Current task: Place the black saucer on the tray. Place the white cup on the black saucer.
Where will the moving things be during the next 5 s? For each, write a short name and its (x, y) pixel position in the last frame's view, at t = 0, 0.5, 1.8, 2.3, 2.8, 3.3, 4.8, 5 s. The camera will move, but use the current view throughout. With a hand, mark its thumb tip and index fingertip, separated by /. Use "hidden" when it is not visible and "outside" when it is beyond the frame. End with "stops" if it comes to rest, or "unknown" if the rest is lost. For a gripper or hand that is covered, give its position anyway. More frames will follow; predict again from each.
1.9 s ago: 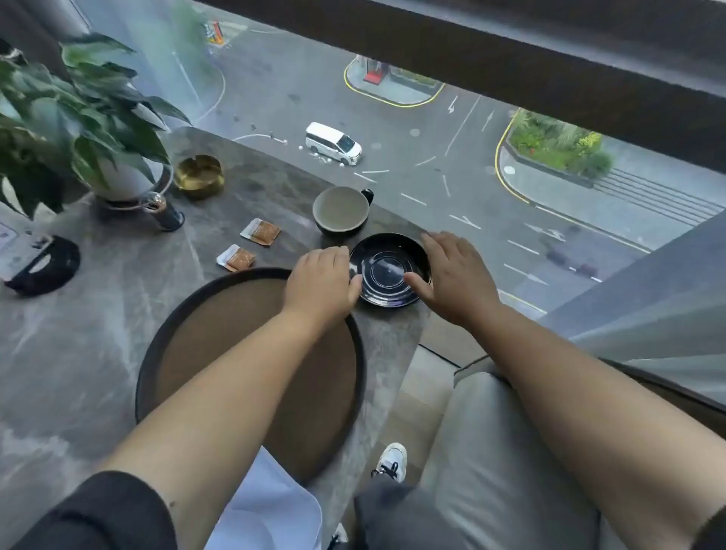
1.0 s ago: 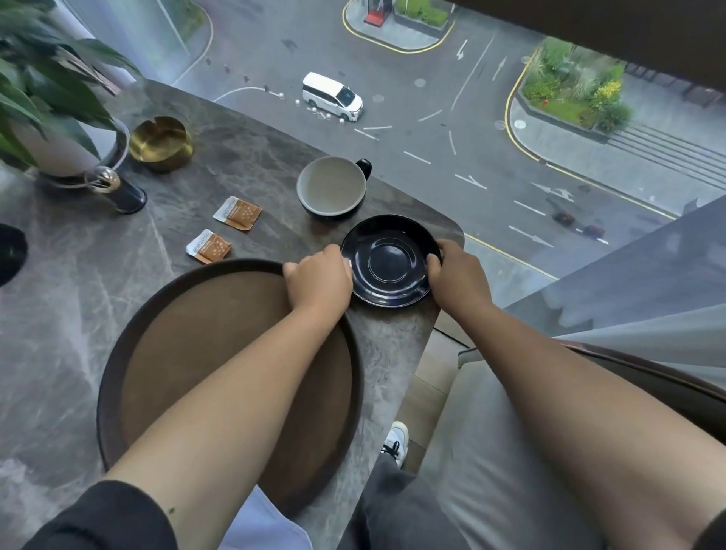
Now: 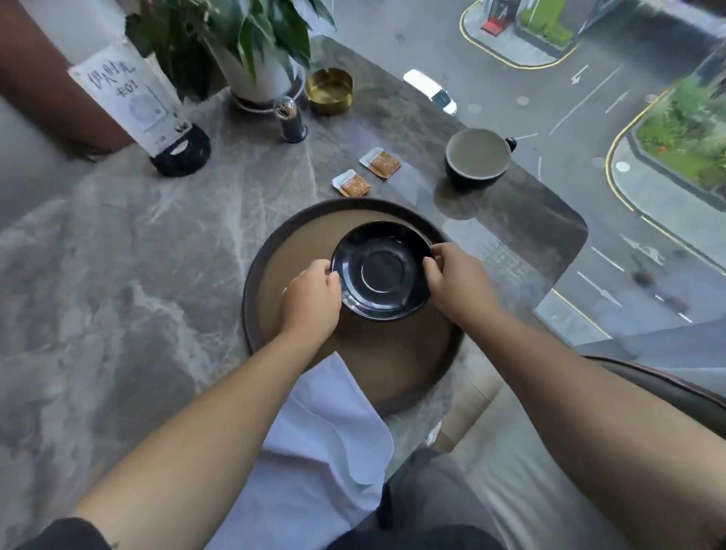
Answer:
black saucer: (383, 270) (312, 307) (295, 334) stops
black cup with white interior: (476, 159) (476, 159) (476, 159) (476, 159) (476, 159) (476, 159) (370, 234) (346, 259)
left hand: (330, 270)/(333, 271) (260, 315)/(264, 316) (281, 300)/(278, 298) (417, 244)/(402, 223) (459, 202)/(432, 173) (476, 189)/(438, 152) (369, 268)/(339, 215) (343, 294)/(313, 241)
right hand: (426, 256)/(429, 251) (354, 285)/(360, 281) (360, 274)/(372, 260) (484, 222)/(496, 210) (499, 183)/(511, 168) (495, 179)/(519, 135) (390, 267)/(398, 218) (366, 291)/(376, 240)

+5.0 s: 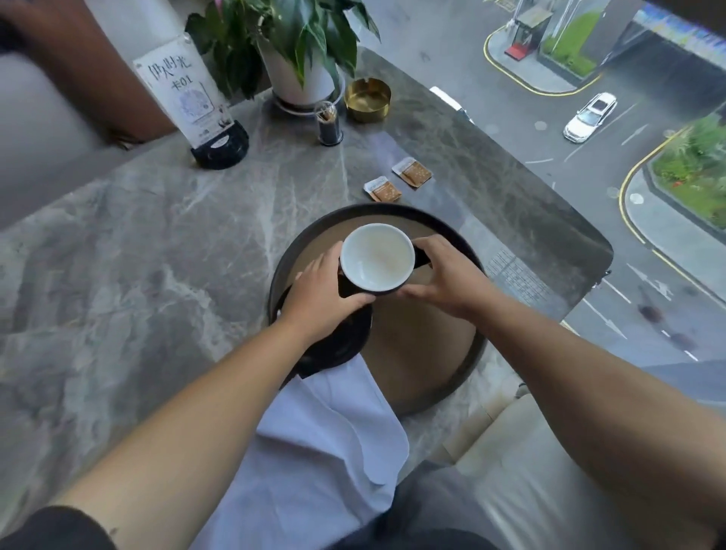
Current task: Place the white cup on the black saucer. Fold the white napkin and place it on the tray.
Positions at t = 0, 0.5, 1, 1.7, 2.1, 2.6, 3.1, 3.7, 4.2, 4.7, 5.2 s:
black cup with white interior: (378, 260) (324, 302) (319, 313) stops
white cloth napkin: (312, 459) (312, 459) (312, 459) (312, 459) (312, 459) (302, 437) (303, 428) (301, 425) (291, 429) (245, 332) (277, 441)
left hand: (373, 294)/(347, 240) (320, 338)/(295, 285) (316, 352)/(285, 297) (294, 358)/(257, 302) (227, 419)/(221, 390) (206, 459)/(198, 448) (120, 543)/(101, 546) outside/(80, 548) outside outside outside
right hand: (394, 293)/(407, 245) (347, 333)/(355, 284) (341, 345)/(350, 295) (345, 354)/(356, 287) (292, 398)/(283, 386) (303, 424)/(275, 397) (297, 439)/(288, 428) (296, 446)/(280, 406) (277, 454)/(285, 436) outside outside

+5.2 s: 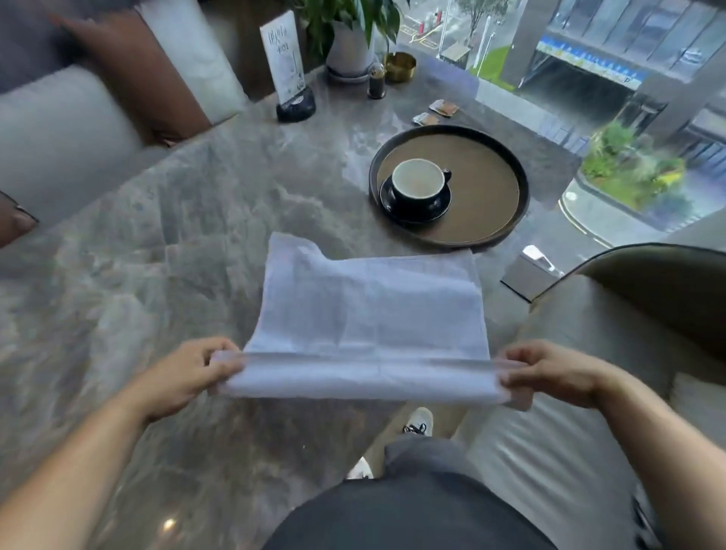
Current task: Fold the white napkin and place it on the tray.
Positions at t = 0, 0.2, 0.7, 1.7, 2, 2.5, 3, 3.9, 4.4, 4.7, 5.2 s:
white cloth napkin: (372, 329) (369, 364) (364, 348) (366, 348) (367, 348) (386, 333) (365, 323) (345, 326) (346, 335) (354, 339) (376, 314)
left hand: (249, 362)/(238, 373) (247, 354)/(242, 362) (271, 290)/(261, 298) (344, 352)/(333, 316) (344, 353)/(333, 317) (356, 340)/(343, 305) (341, 352)/(323, 316) (245, 369)/(257, 337) (331, 343)/(317, 309) (334, 344)/(334, 306) (367, 352)/(364, 325)
right hand: (501, 382)/(504, 380) (486, 369)/(490, 367) (464, 298)/(476, 307) (468, 332)/(462, 311) (464, 340)/(454, 338) (494, 307)/(493, 320) (391, 280)/(398, 288) (278, 328)/(296, 331) (367, 312)/(358, 290) (388, 329)/(390, 309) (419, 374)/(421, 338)

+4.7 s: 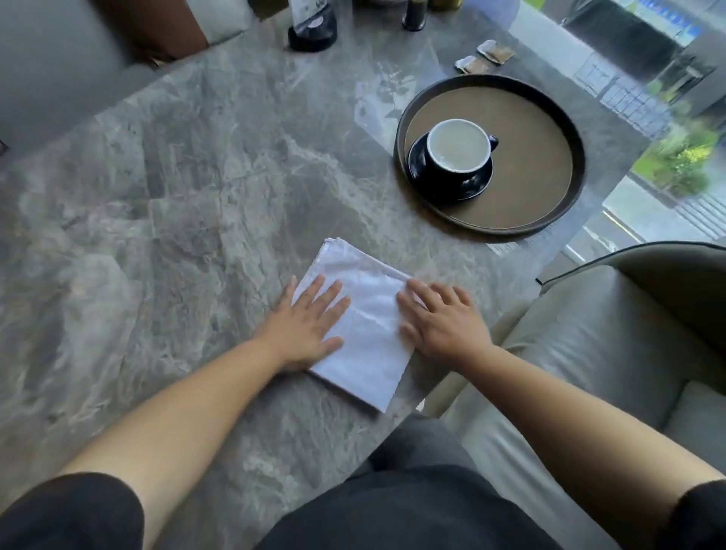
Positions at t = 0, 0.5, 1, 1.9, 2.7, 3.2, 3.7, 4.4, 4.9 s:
white cloth napkin: (361, 323) (394, 297) (387, 304) (385, 297) (387, 284) (380, 269) (375, 270) (382, 269) (397, 272)
left hand: (341, 335)/(344, 291) (378, 351)/(377, 317) (354, 317)/(336, 290) (358, 353)/(358, 336) (324, 323)/(328, 321) (310, 250)/(308, 251) (361, 278)/(352, 243) (366, 283)/(346, 246) (383, 297)/(363, 259)
right hand: (404, 325)/(406, 299) (433, 377)/(439, 337) (435, 283)/(444, 267) (433, 326)/(438, 312) (457, 288)/(449, 280) (428, 231)/(424, 226) (390, 281)/(390, 248) (422, 242)/(430, 250) (434, 238)/(440, 245)

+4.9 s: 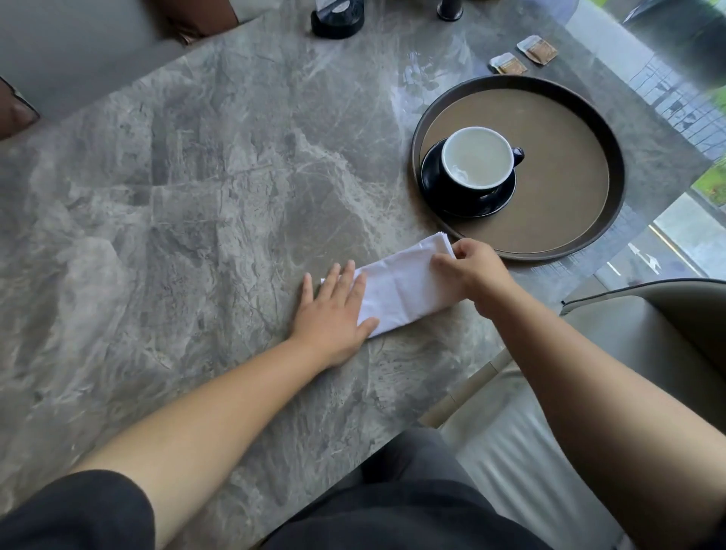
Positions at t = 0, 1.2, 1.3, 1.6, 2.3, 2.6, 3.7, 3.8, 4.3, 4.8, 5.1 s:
white cloth napkin: (394, 289) (389, 306) (388, 307) (387, 305) (383, 318) (384, 322) (498, 278) (522, 269) (583, 194) (568, 190) (565, 192)
left hand: (375, 314)/(359, 270) (343, 337)/(344, 296) (325, 330)/(336, 296) (309, 312)/(325, 278) (371, 322)/(380, 280) (370, 323)/(378, 279) (477, 255)/(476, 266) (503, 245)/(497, 259) (553, 185)/(544, 187) (546, 184)/(531, 157) (538, 196)/(534, 178)
right hand: (437, 258)/(443, 265) (357, 316)/(377, 311) (354, 318)/(374, 317) (354, 324)/(371, 321) (385, 336)/(404, 306) (395, 326)/(419, 298) (531, 271)/(518, 269) (553, 264)/(540, 262) (605, 185)/(611, 186) (587, 181)/(594, 163) (581, 192)/(591, 192)

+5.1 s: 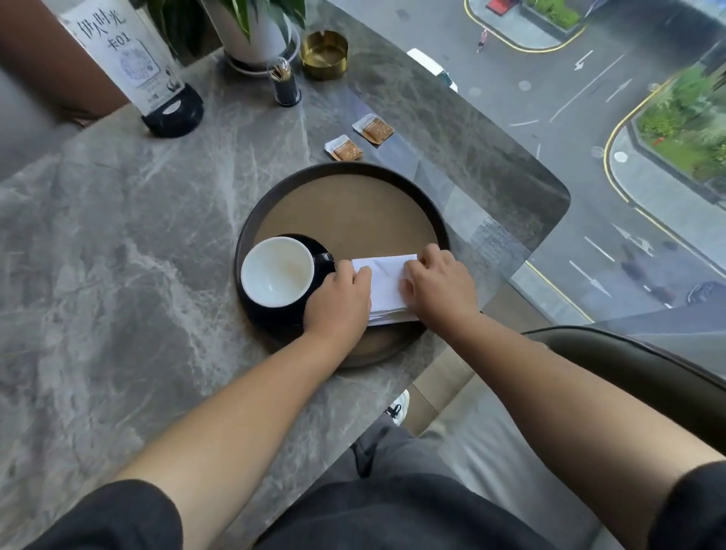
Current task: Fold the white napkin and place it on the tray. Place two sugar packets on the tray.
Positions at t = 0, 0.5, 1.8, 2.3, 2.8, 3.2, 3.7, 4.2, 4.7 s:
orange and white sugar packet: (373, 129) (373, 129) (370, 130) (342, 142) (341, 148) (358, 124) (377, 158) (389, 211) (387, 220)
orange and white sugar packet: (344, 150) (344, 150) (344, 150) (344, 150) (340, 154) (356, 130) (376, 162) (388, 215) (386, 224)
left hand: (359, 294)/(356, 275) (387, 322)/(373, 275) (376, 208)/(341, 188) (375, 208)/(341, 188) (375, 208)/(341, 190) (345, 171)/(342, 171) (363, 154)/(365, 151) (374, 208)/(376, 211) (367, 217)/(369, 219)
right hand: (407, 282)/(420, 280) (400, 302)/(405, 274) (378, 123)/(388, 124) (340, 141)/(353, 139) (345, 147)/(351, 146) (357, 123)/(371, 116) (379, 151)/(381, 140) (396, 201)/(397, 200) (395, 206)/(398, 204)

